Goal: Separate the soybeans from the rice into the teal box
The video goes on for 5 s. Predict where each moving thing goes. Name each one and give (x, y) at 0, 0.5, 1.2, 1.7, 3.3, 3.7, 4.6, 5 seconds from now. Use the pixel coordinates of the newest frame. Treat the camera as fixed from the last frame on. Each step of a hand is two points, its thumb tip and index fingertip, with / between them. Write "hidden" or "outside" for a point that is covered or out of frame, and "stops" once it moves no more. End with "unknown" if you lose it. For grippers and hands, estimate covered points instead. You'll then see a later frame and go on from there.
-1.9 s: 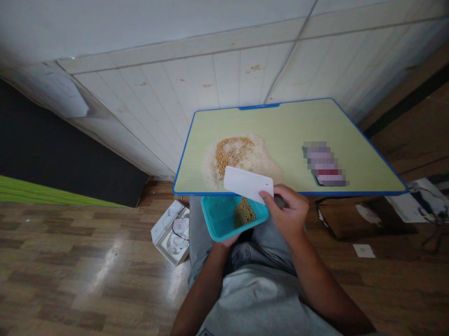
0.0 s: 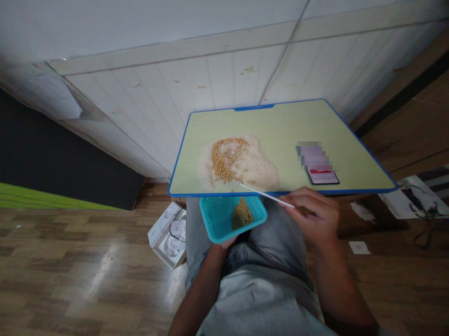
white flat scraper: (267, 196) (268, 199) (274, 200) (283, 192) (261, 185) (254, 181) (245, 187) (241, 189)
right hand: (280, 202)/(278, 206) (284, 205)/(280, 209) (289, 206)/(289, 210) (294, 202)/(299, 210) (274, 195)/(278, 204) (266, 189)/(270, 199) (257, 193)/(263, 203) (255, 195)/(260, 202)

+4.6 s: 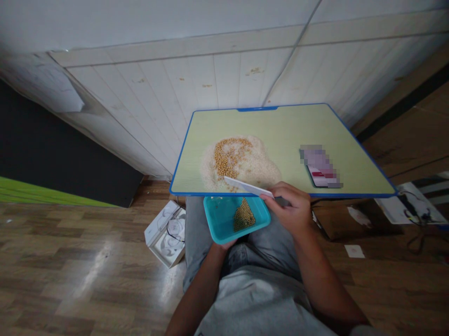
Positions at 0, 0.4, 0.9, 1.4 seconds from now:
white flat scraper: (249, 188) (245, 190) (244, 192) (239, 191)
right hand: (261, 194)/(267, 204) (259, 195)/(264, 203) (258, 197)/(262, 203) (251, 195)/(256, 201)

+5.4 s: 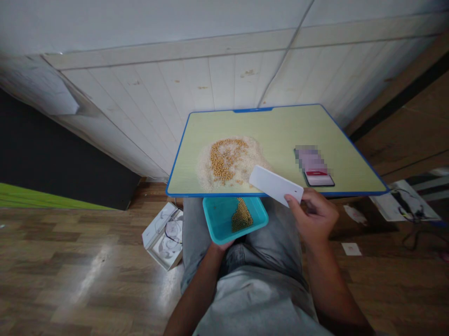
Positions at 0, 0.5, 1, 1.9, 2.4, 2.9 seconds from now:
white flat scraper: (276, 186) (267, 194) (267, 183) (262, 181) (257, 180) (256, 182)
right hand: (287, 196)/(290, 204) (279, 201)/(285, 211) (279, 193)/(281, 200) (274, 191)/(276, 198) (268, 188)/(271, 197) (268, 189)/(271, 198)

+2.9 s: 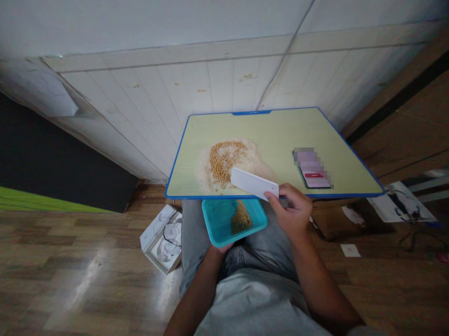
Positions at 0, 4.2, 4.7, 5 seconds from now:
white flat scraper: (255, 184) (239, 187) (234, 189) (233, 192)
right hand: (267, 191)/(270, 200) (251, 193)/(252, 199) (245, 194)/(248, 201) (245, 196)/(249, 202)

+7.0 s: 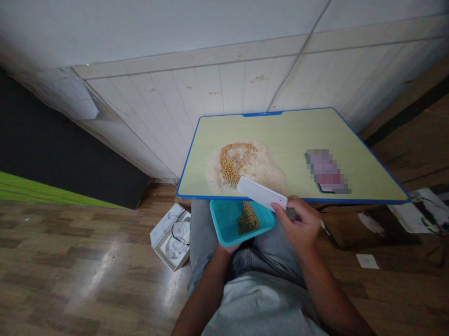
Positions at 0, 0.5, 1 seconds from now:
white flat scraper: (262, 194) (285, 175) (274, 174)
right hand: (274, 203)/(277, 213) (294, 187)/(296, 191) (285, 183)/(288, 190)

